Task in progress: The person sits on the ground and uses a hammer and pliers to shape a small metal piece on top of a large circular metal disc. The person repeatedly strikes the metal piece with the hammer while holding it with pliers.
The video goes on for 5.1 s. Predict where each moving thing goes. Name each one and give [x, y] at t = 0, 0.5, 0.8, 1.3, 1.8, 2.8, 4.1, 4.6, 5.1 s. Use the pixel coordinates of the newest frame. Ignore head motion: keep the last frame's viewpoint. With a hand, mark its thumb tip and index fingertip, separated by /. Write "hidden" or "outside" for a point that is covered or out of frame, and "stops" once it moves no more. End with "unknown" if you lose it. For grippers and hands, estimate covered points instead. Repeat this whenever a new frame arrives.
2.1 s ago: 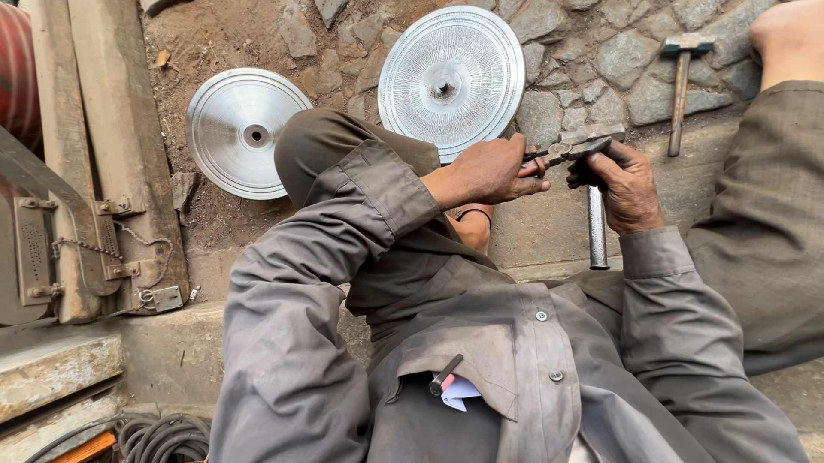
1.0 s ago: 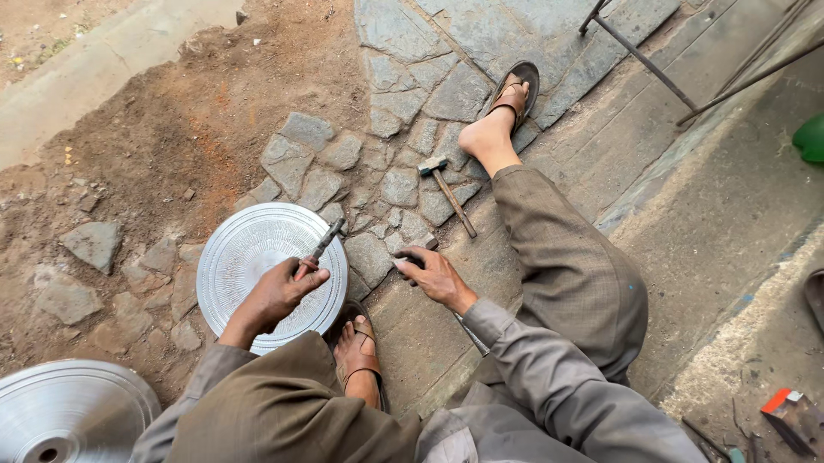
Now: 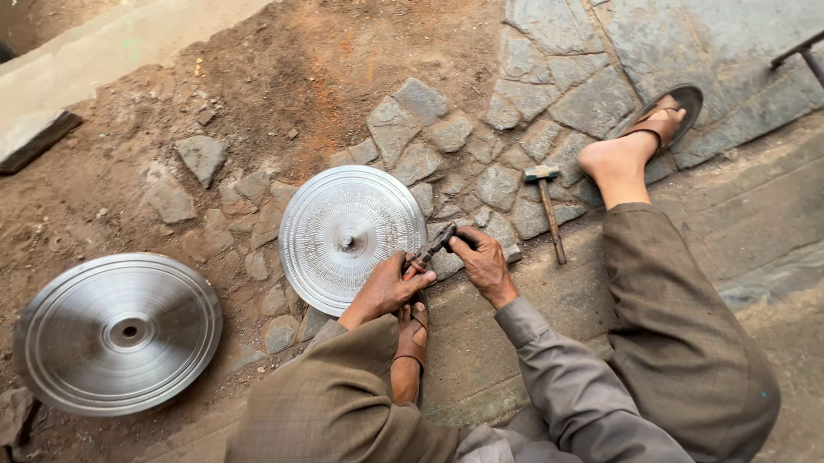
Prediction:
pliers with reddish handles: [429, 251] [427, 263] [405, 239] [384, 209] [386, 212] [393, 213] [392, 214] [393, 215] [399, 218]
large hammer with metal handle: [512, 260] [512, 260] [512, 260] [514, 306] [513, 307] [478, 252] [499, 294] [489, 292] [443, 181]
small metal piece: [449, 234] [449, 243] [427, 217] [402, 188] [403, 191] [405, 191] [404, 192] [403, 192] [408, 197]
left hand: [433, 276]/[412, 270] [430, 288]/[414, 276] [413, 262]/[391, 255] [396, 232]/[366, 230] [397, 232]/[367, 229] [404, 232]/[372, 233] [405, 232]/[374, 239] [407, 231]/[374, 240] [396, 235]/[377, 240]
right hand: [451, 240]/[448, 241] [450, 251]/[449, 254] [472, 254]/[474, 245] [499, 296]/[520, 289] [499, 297]/[518, 291] [470, 263]/[477, 232] [492, 289]/[496, 273] [482, 291]/[488, 271] [437, 193]/[439, 162]

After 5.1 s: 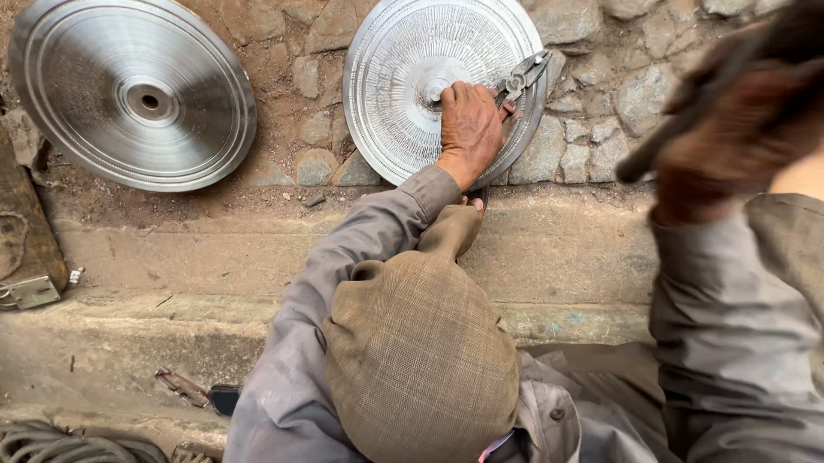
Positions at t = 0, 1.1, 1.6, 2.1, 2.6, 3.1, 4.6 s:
large hammer with metal handle: [721, 87] [590, 234] [588, 228] [620, 202] [568, 86] [605, 230] [603, 232]
left hand: [502, 106]/[474, 103] [522, 107]/[474, 94] [520, 114]/[471, 104] [520, 115]/[474, 105] [515, 106]/[474, 99] [526, 110]/[479, 101] [523, 109]/[476, 103]
right hand: [670, 96]/[701, 39] [587, 221]/[589, 203] [583, 216]/[587, 199] [615, 192]/[624, 161] [572, 83]/[577, 54] [600, 213]/[601, 198] [595, 216]/[596, 201]

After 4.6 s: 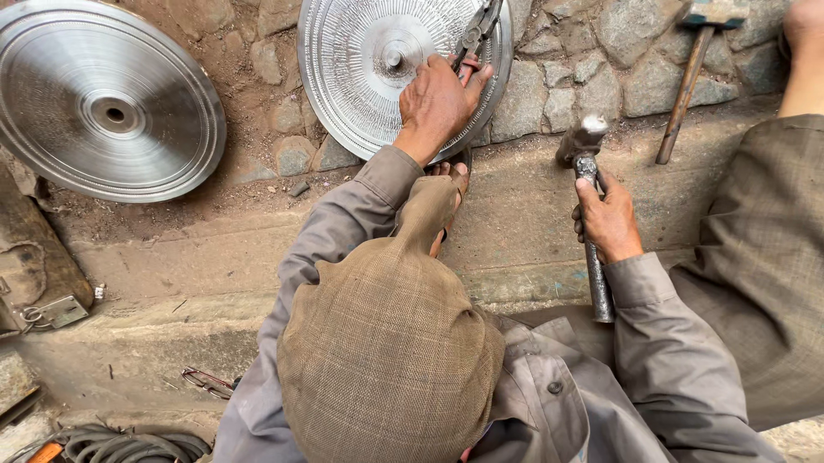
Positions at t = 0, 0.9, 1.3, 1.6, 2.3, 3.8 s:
large hammer with metal handle: [588, 193] [667, 26] [575, 115] [585, 192] [724, 128] [731, 122]
small metal piece: hidden [494, 7] outside [502, 1] [502, 13] [508, 18]
right hand: [578, 178]/[580, 160] [613, 46]/outside [568, 115]/[562, 107] [576, 184]/[577, 166] [699, 62]/[696, 29] [765, 60]/[720, 27]

